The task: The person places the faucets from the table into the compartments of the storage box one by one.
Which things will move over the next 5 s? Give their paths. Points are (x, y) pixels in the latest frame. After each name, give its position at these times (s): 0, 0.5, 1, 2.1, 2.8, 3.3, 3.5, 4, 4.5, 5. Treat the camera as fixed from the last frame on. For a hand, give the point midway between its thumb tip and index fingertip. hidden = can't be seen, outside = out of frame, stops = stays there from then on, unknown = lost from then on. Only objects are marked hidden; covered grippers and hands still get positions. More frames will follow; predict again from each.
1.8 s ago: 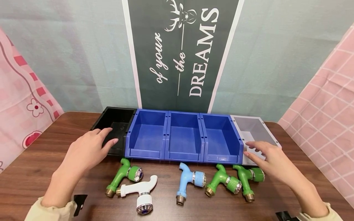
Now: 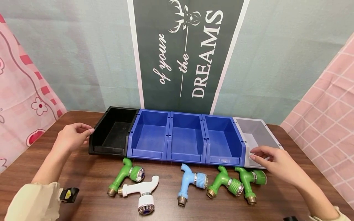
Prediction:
green plastic faucet: (246, 178) (246, 178) (246, 178) (246, 178) (247, 178) (246, 179) (246, 179) (248, 180) (253, 180) (256, 178)
right hand: (256, 156) (262, 158) (268, 166) (267, 179) (267, 179) unknown

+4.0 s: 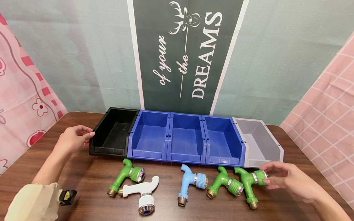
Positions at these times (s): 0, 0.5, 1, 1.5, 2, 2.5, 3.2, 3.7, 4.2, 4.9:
green plastic faucet: (248, 180) (252, 180) (256, 178) (260, 173) (262, 167) (265, 159) (268, 152) (268, 149) (264, 143) (258, 138)
right hand: (270, 178) (274, 176) (278, 173) (283, 168) (288, 161) (291, 156) (294, 148) (293, 144) (289, 138) (281, 133)

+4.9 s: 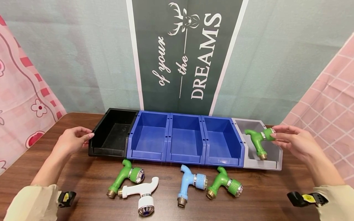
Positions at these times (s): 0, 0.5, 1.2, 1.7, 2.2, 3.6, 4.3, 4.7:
green plastic faucet: (257, 138) (253, 137) (249, 139) (247, 140) (248, 141) stops
right hand: (279, 133) (274, 131) (264, 133) (259, 134) (260, 134) (264, 136) (263, 139) (257, 146)

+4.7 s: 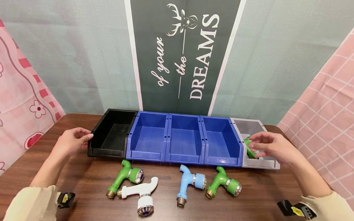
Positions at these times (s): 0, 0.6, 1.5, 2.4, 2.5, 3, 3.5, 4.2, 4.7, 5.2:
right hand: (256, 145) (250, 154) (245, 167) (240, 179) (239, 181) (237, 186) (237, 187) (240, 181) (241, 177) (242, 174)

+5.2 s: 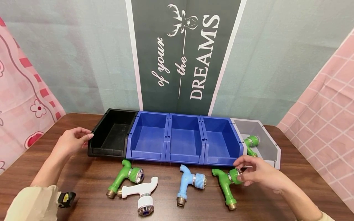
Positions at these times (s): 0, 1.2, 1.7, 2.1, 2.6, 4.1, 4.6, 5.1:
green plastic faucet: (225, 180) (226, 168) (224, 156) (224, 153) (223, 146) (215, 136) (214, 138) (213, 139)
right hand: (242, 174) (244, 162) (241, 151) (241, 146) (240, 140) (230, 128) (227, 130) (225, 132)

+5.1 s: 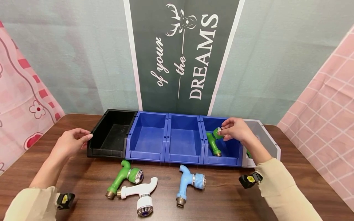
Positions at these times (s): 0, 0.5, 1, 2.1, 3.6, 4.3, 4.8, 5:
right hand: (225, 131) (225, 132) (227, 131) (226, 136) (215, 153) (210, 165) (206, 173) (205, 175)

